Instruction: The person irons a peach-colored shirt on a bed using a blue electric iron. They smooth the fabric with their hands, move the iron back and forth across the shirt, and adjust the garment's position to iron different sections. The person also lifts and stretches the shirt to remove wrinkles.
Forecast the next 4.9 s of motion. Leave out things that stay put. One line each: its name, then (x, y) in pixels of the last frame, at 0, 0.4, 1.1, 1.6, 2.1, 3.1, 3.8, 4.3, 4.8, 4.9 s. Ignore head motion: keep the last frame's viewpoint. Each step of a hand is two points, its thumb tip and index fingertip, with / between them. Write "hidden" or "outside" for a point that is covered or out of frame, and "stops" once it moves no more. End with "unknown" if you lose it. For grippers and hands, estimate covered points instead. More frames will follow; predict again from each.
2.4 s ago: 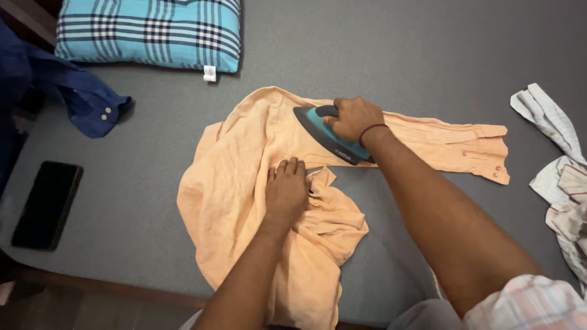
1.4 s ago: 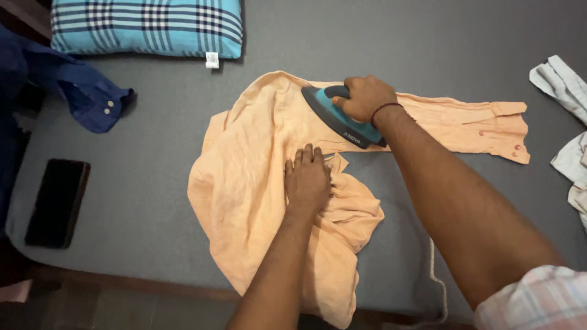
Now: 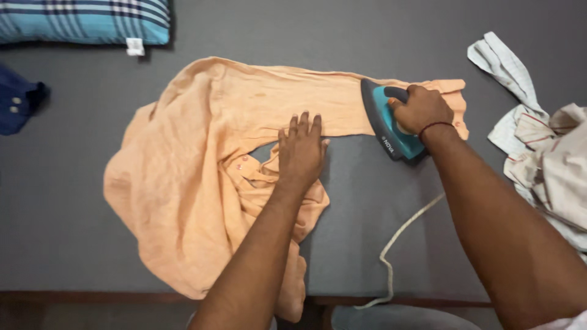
blue electric iron: (393, 119) (421, 118) (378, 118) (338, 114) (327, 111) (321, 119) (367, 113) (409, 116) (432, 123) (430, 124)
peach shirt: (220, 156) (220, 156) (220, 156) (240, 156) (239, 154) (239, 160) stops
left hand: (327, 142)/(317, 116) (322, 144)/(314, 120) (310, 142)/(308, 130) (297, 136)/(292, 130) (286, 138)/(287, 133) (268, 146)/(252, 77) (265, 147)/(245, 75) stops
right hand: (391, 103)/(408, 96) (421, 98)/(438, 93) (374, 99)/(392, 96) (333, 97)/(350, 89) (320, 94)/(334, 92) (315, 107)/(332, 98) (363, 93)/(381, 87) (407, 92)/(427, 94) (433, 102)/(452, 106) (433, 104)/(450, 106)

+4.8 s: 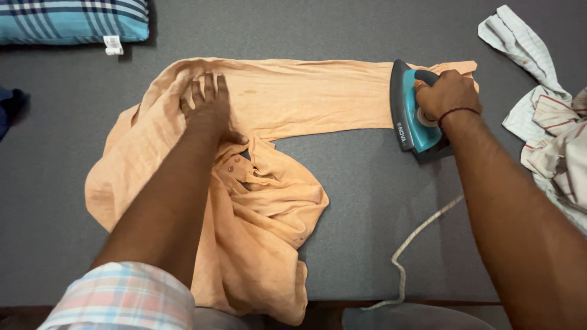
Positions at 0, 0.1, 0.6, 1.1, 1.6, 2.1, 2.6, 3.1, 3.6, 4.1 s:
blue electric iron: (417, 108) (415, 109) (366, 107) (315, 102) (283, 98) (263, 93) (279, 91) (324, 90) (369, 93) (416, 98)
right hand: (416, 86)/(437, 89) (416, 88)/(435, 89) (361, 87)/(382, 86) (306, 80)/(326, 75) (272, 76)/(292, 74) (252, 72)/(271, 67) (267, 69)/(285, 64) (318, 68)/(337, 64) (365, 70)/(386, 67) (415, 70)/(437, 71)

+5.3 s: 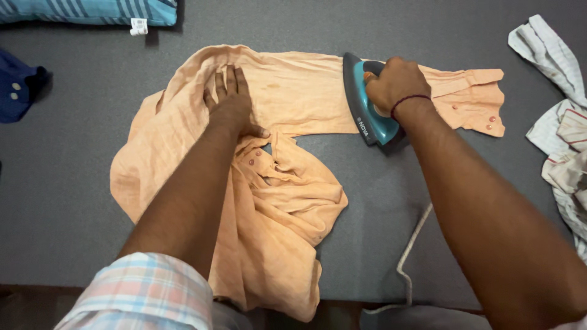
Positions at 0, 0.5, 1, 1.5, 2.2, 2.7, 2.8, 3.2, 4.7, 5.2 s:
blue electric iron: (371, 99) (335, 93) (301, 91) (289, 96) (281, 105) (282, 108) (280, 110) (279, 113) (428, 107) (428, 109)
peach shirt: (241, 159) (241, 159) (241, 159) (241, 159) (224, 148) (237, 160) (237, 159) (242, 159) stops
left hand: (267, 140)/(236, 67) (264, 141)/(234, 67) (263, 140)/(233, 68) (258, 130)/(251, 96) (275, 148)/(272, 138) (241, 134)/(245, 131) (240, 134)/(245, 131) (247, 115)/(238, 83) (259, 132)/(242, 94) (260, 134)/(242, 95)
right hand: (367, 78)/(387, 80) (329, 70)/(346, 72) (293, 69)/(309, 67) (279, 80)/(298, 72) (274, 97)/(288, 85) (275, 98)/(288, 86) (272, 99)/(287, 88) (271, 103)/(287, 94) (430, 81)/(449, 87) (428, 83)/(449, 88)

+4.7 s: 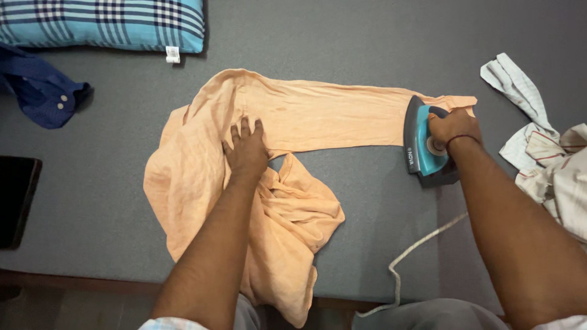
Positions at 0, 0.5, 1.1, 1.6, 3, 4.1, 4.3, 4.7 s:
blue electric iron: (427, 139) (427, 141) (365, 129) (329, 125) (304, 108) (308, 118) (295, 124) (283, 110)
peach shirt: (255, 182) (255, 182) (255, 182) (255, 182) (251, 163) (240, 165) stops
left hand: (270, 155)/(257, 119) (271, 157)/(257, 121) (270, 159)/(256, 121) (270, 157)/(256, 120) (271, 62)/(278, 58) (261, 121)/(247, 78) (248, 145)/(235, 81) (244, 144)/(232, 76)
right hand: (429, 117)/(447, 122) (428, 118)/(447, 123) (360, 111)/(378, 111) (321, 109)/(339, 107) (297, 92)/(314, 89) (303, 101)/(318, 97) (289, 110)/(305, 107) (272, 92)/(288, 89)

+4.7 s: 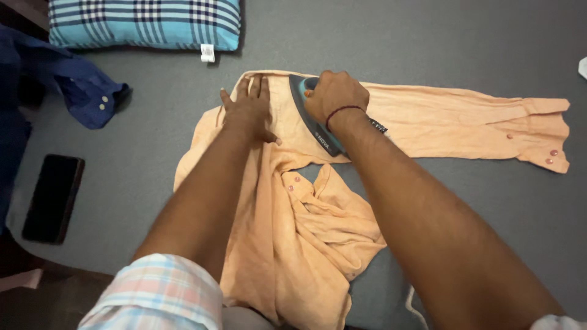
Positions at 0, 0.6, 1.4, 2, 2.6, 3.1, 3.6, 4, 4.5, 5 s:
blue electric iron: (318, 113) (312, 108) (303, 111) (346, 122) (454, 124) (502, 134) (551, 130) (553, 162) (579, 133) (574, 132)
left hand: (277, 148)/(266, 78) (278, 146)/(265, 75) (276, 143)/(261, 70) (266, 132)/(263, 87) (270, 134)/(264, 87) (255, 116)/(257, 85) (278, 125)/(283, 86) (286, 125)/(294, 86) (297, 123)/(300, 83) (294, 125)/(298, 88)
right hand: (307, 94)/(324, 90) (303, 88)/(320, 80) (292, 92)/(310, 84) (338, 101)/(358, 94) (451, 98)/(478, 95) (510, 108)/(533, 110) (528, 157)/(557, 144) (518, 177)/(544, 171) (537, 151)/(564, 149) (540, 149)/(555, 150)

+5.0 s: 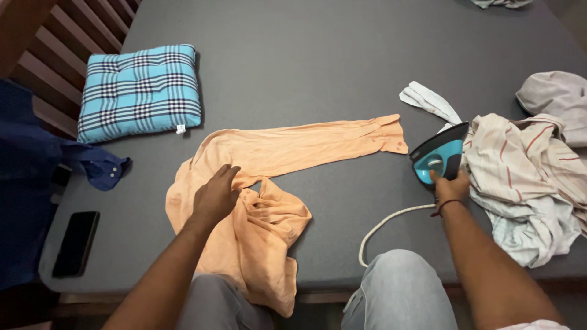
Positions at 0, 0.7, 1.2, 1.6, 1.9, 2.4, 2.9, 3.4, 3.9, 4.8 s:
blue electric iron: (438, 156) (416, 135) (425, 136) (434, 137) (439, 120) (463, 141) (456, 148) (459, 155) stops
peach shirt: (238, 200) (238, 200) (238, 200) (238, 200) (238, 200) (238, 200) (238, 200) (238, 200) (238, 200) (247, 189)
left hand: (238, 191)/(237, 168) (261, 191)/(262, 166) (269, 193)/(272, 170) (274, 193)/(273, 172) (289, 201)/(293, 183) (399, 209)/(393, 196) (437, 238)/(436, 237) (375, 225)/(373, 221) (277, 178)/(275, 175) (228, 144)/(223, 138)
right hand: (430, 173)/(441, 171) (416, 152)/(426, 144) (446, 116)/(457, 119) (443, 123)/(451, 127) (446, 125)/(452, 125) (436, 162)/(452, 149) (433, 177)/(452, 160) (436, 185)/(453, 169) (434, 187)/(442, 187) (417, 132)/(405, 113)

